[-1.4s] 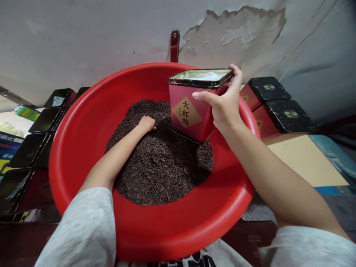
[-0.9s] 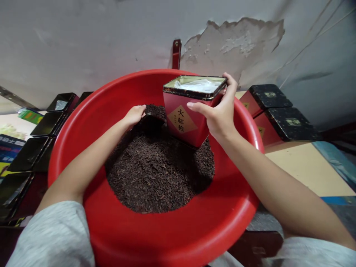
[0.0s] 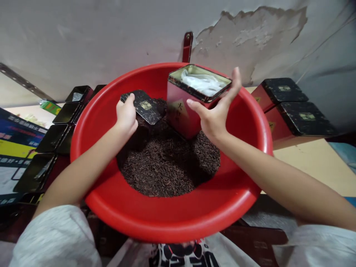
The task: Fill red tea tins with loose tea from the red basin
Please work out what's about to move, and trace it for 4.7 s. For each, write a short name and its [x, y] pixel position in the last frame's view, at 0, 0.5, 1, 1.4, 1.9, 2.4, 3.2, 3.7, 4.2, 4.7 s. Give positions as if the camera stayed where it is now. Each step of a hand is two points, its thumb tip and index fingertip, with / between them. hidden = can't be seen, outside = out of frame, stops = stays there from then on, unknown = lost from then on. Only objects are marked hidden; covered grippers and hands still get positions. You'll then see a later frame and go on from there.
red tea tin with gold diamond label: [192, 104] [164, 125] [159, 129] [161, 129] [161, 129] [161, 130] [165, 134] [164, 130] [164, 136] [166, 130]
black and gold tin lid: [144, 107] [141, 91] [156, 106] [161, 103] [162, 105] [161, 106] [165, 121] [165, 116] [164, 116] [166, 109]
left hand: [132, 92]/[133, 94] [124, 88]/[121, 85] unknown
right hand: [186, 106]/[233, 68] [162, 133]/[183, 95] [165, 130]/[180, 90] [170, 119]/[179, 88] [171, 120]/[176, 101] [170, 121]/[168, 101] [176, 100]/[168, 107] [174, 99]/[171, 98] [171, 150]/[169, 121] [172, 134]/[173, 111]

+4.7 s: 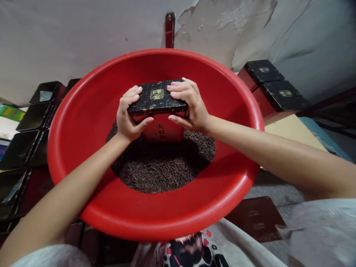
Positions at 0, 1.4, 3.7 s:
left hand: [152, 120]/[140, 98] [128, 79]/[143, 94] unknown
right hand: [168, 124]/[166, 99] [181, 70]/[160, 86] unknown

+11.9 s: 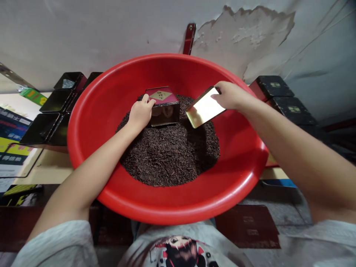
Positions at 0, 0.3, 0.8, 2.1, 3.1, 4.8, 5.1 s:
black and gold tin lid: [205, 108] [203, 118] [207, 119] stops
clear plastic liner bag: [164, 113] [163, 113] [164, 117] [163, 124] [165, 119] [164, 110] [163, 107]
left hand: [150, 107]/[153, 104] [148, 105]/[154, 101] [153, 108]/[156, 106] [163, 128]/[158, 116] [151, 107]/[151, 116] [149, 119]/[150, 109] [146, 111]/[150, 113]
right hand: [214, 96]/[213, 95] [206, 111]/[209, 105] [163, 121]/[165, 120] [178, 123]/[177, 103] [178, 107]/[174, 101] [174, 114]/[175, 107] [174, 111]/[176, 103]

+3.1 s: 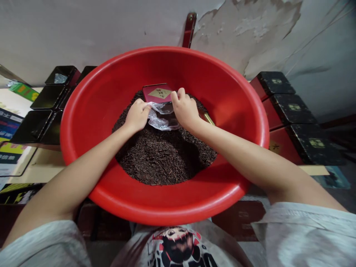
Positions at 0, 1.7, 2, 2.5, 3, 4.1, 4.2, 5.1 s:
red tea tin with gold diamond label: [160, 101] [160, 98] [159, 98] [161, 99] [164, 116] [170, 113] [171, 112] [169, 110]
clear plastic liner bag: [163, 117] [162, 107] [161, 104] [161, 60] [163, 85] [170, 95] stops
left hand: [148, 104]/[148, 114] [146, 116]/[147, 106] [143, 109]/[147, 111] [107, 55]/[115, 83] [131, 93]/[130, 105] [141, 102]/[148, 88] [142, 101]/[148, 89] [146, 110]/[136, 90]
right hand: [177, 104]/[172, 98] [173, 111]/[174, 104] [172, 108]/[174, 100] [211, 33]/[196, 65] [188, 65]/[180, 82] [191, 74]/[191, 71] [191, 79]/[184, 71] [185, 88]/[190, 88]

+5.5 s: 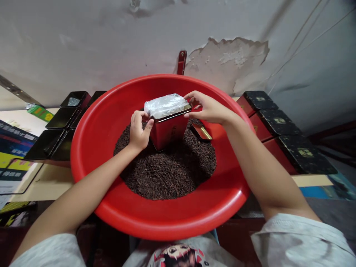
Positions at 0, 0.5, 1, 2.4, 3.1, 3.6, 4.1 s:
clear plastic liner bag: [166, 106] [166, 103] [162, 106] [165, 103] [166, 107] [164, 114] [168, 119]
left hand: [153, 121]/[149, 119] [152, 118]/[148, 123] [152, 126]/[148, 132] [149, 120]/[147, 124] [150, 131]/[147, 130] [133, 112]/[131, 104] [144, 119]/[151, 111]
right hand: [186, 116]/[185, 102] [185, 110]/[185, 101] [181, 110]/[187, 105] [182, 114]/[185, 107] [187, 101]/[188, 101] [180, 110]/[173, 99] [177, 108]/[173, 111]

